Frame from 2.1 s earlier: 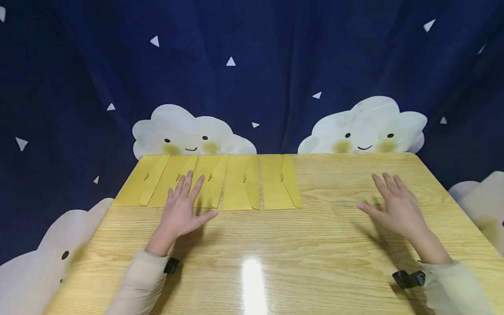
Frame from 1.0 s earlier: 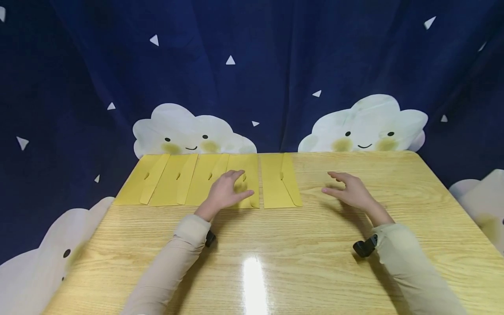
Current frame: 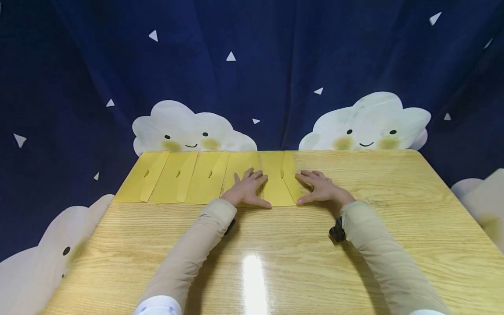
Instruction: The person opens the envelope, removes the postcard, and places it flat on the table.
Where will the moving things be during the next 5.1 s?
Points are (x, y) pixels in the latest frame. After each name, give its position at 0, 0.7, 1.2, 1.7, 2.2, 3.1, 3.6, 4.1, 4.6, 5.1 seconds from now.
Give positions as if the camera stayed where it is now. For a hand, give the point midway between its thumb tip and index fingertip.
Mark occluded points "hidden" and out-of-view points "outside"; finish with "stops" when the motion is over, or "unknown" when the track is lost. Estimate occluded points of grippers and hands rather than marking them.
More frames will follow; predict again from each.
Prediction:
yellow envelope: (281, 178) (281, 178) (283, 182) (284, 187) (286, 191) (289, 200) (291, 206) (294, 213) (295, 221) (296, 226)
right hand: (299, 187) (297, 194) (300, 198) (301, 203) (304, 209) (309, 220) (312, 228) (315, 237) (318, 245) (320, 252)

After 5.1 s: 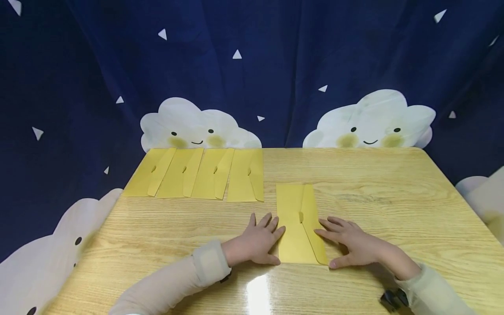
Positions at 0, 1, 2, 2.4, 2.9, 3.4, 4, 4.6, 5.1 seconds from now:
left hand: (285, 244) (287, 209) (303, 213) (306, 218) stops
right hand: (323, 246) (318, 217) (311, 217) (311, 217) unknown

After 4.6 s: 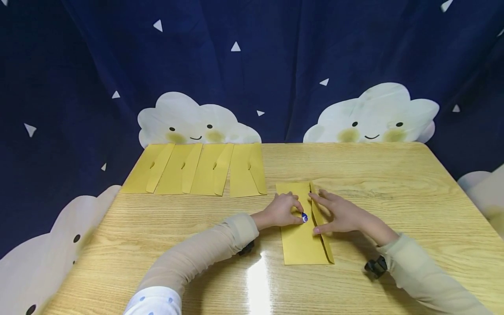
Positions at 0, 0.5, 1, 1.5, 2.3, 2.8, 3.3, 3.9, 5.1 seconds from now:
left hand: (306, 217) (306, 218) (306, 218) (306, 218) (308, 218) (308, 208) (314, 203) stops
right hand: (314, 212) (319, 210) (325, 210) (332, 212) (333, 216) (332, 216) (333, 216) (333, 216) (328, 219)

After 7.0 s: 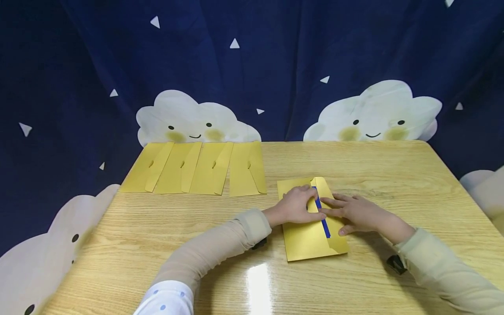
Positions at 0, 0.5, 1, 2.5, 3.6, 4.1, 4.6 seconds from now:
blue postcard with white text: (309, 214) (311, 213) (315, 214) (327, 210) (354, 206) (364, 202) (370, 202)
left hand: (322, 209) (323, 209) (323, 208) (323, 211) (323, 213) (324, 218) (320, 219)
right hand: (330, 223) (328, 221) (333, 220) (341, 203) (367, 199) (378, 196) (383, 195)

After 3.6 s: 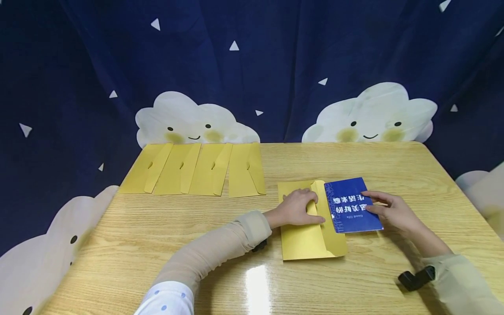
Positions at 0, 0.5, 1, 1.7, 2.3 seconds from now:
blue postcard with white text: (352, 206) (362, 202) (367, 202) (380, 205) (390, 204)
left hand: (322, 213) (322, 218) (319, 219) (294, 247) (295, 247)
right hand: (365, 199) (376, 196) (380, 195) (393, 199) (406, 200)

